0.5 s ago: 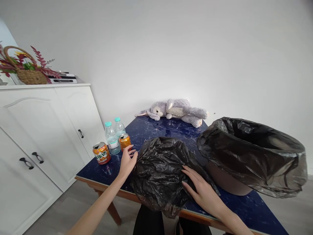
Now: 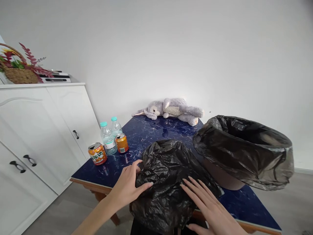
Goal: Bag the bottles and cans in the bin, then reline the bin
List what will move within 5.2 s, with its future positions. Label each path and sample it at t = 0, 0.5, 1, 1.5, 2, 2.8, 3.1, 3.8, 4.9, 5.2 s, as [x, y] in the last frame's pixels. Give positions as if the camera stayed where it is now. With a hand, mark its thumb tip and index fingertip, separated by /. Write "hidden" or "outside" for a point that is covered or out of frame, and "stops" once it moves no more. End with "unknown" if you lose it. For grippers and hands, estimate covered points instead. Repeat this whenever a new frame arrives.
loose black plastic bag: [167, 184] [171, 187] [172, 181] [167, 176] [163, 175] [160, 171] [163, 172] [160, 166] [173, 170] [171, 168]
left hand: [148, 181]/[142, 161] [155, 163]/[155, 161] [154, 167]/[156, 156] [163, 166]/[166, 154] [138, 171]/[144, 159] [136, 165]/[138, 152] [150, 167]/[155, 157] [137, 182]/[139, 166] [165, 172]/[170, 159] [167, 173]/[170, 160]
right hand: [190, 219]/[180, 185] [210, 210]/[195, 203] [189, 215]/[173, 195] [167, 181]/[164, 162] [168, 187]/[167, 166] [172, 179]/[165, 158] [160, 168]/[162, 156] [166, 170]/[168, 158] [178, 157]/[183, 151] [167, 163]/[170, 152]

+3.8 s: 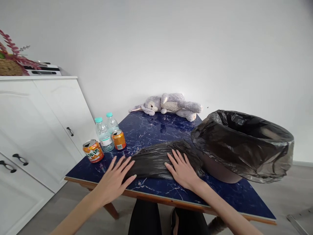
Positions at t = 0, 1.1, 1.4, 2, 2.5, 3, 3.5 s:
loose black plastic bag: [159, 161] [172, 165] [169, 163] [164, 169] [161, 160] [163, 157] [163, 156]
left hand: [135, 178]/[137, 162] [164, 167]/[168, 154] [166, 168]/[169, 155] [148, 203]/[155, 172] [156, 152]/[156, 147] [159, 161]/[162, 149] [139, 154]/[141, 148]
right hand: [165, 165]/[167, 153] [177, 152]/[182, 146] [166, 158]/[168, 147] [176, 197]/[171, 195] [165, 160]/[163, 150] [160, 165]/[160, 154] [139, 176]/[150, 161]

